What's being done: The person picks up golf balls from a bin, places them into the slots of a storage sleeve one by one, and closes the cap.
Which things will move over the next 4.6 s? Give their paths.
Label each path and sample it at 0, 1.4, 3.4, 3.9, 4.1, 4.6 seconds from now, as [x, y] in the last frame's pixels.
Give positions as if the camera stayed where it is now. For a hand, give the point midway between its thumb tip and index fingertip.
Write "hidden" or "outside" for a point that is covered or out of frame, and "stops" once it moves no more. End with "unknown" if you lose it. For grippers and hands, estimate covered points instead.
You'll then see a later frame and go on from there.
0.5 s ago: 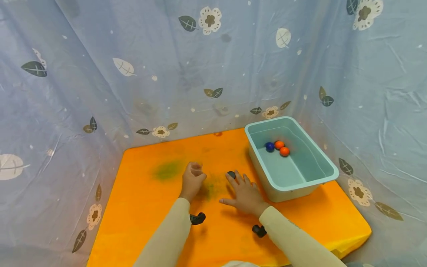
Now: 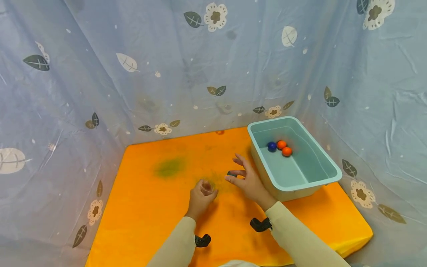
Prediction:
right hand: [233, 165] [275, 126] unknown

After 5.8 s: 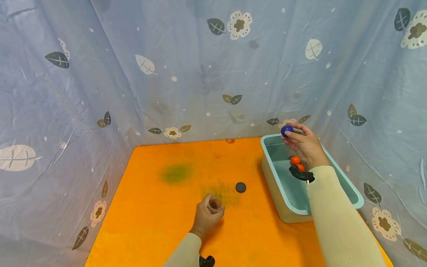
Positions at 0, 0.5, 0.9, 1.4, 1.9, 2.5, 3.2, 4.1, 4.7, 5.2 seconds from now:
blue golf ball: [287, 131] [282, 133] [269, 141] [245, 161] [228, 180] [217, 201] hidden hidden hidden hidden
right hand: [290, 128] [283, 130] [272, 138] [246, 161] [227, 181] [217, 203] [219, 201] [233, 169] [270, 142] [299, 133]

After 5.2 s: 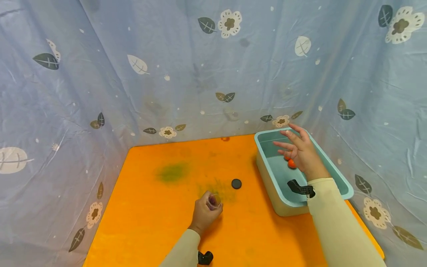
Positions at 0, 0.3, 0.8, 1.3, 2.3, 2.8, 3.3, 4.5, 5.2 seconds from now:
orange golf ball: [292, 164] [292, 164] [292, 164] [292, 164] [292, 164] [280, 159] [277, 158] [284, 138] [277, 130]
right hand: [290, 128] [298, 127] [297, 138] [296, 145] [288, 157] [283, 161] [281, 160] [287, 133] [279, 126]

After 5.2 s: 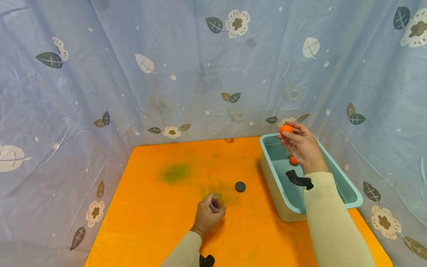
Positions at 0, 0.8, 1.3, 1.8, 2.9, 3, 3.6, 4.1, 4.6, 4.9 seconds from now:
orange golf ball: [286, 131] [240, 156] [223, 184] [219, 197] [215, 206] stops
right hand: [286, 127] [239, 156] [220, 186] [217, 199] [221, 182] [223, 179] [241, 151] [264, 134] [282, 131] [288, 133]

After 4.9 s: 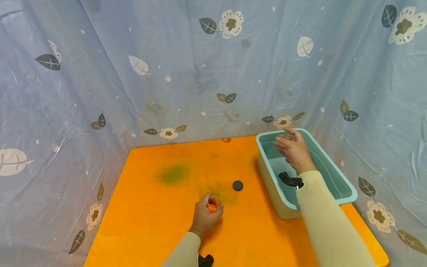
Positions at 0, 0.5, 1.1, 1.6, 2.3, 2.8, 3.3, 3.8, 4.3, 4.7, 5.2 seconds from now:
orange golf ball: [289, 157] [289, 157] [289, 157] [289, 157] [283, 152] [283, 152] [282, 151] [284, 143] [285, 132] [284, 129] [273, 131]
right hand: [283, 132] [291, 138] [292, 145] [289, 147] [284, 154] [284, 154] [284, 151] [285, 140] [288, 128] [288, 124] [275, 126]

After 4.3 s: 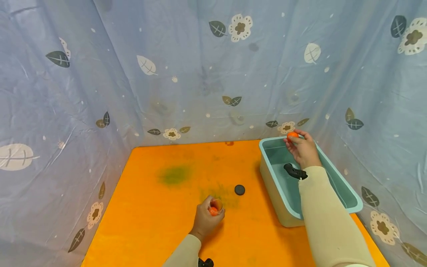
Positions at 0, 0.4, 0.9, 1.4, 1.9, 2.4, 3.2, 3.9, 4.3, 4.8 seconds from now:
orange golf ball: [293, 136] [292, 132] [281, 133] [257, 144] [236, 166] [223, 192] [216, 205] stops
right hand: [294, 133] [294, 128] [281, 130] [258, 143] [236, 167] [221, 193] [219, 200] [239, 181] [241, 183] [237, 188]

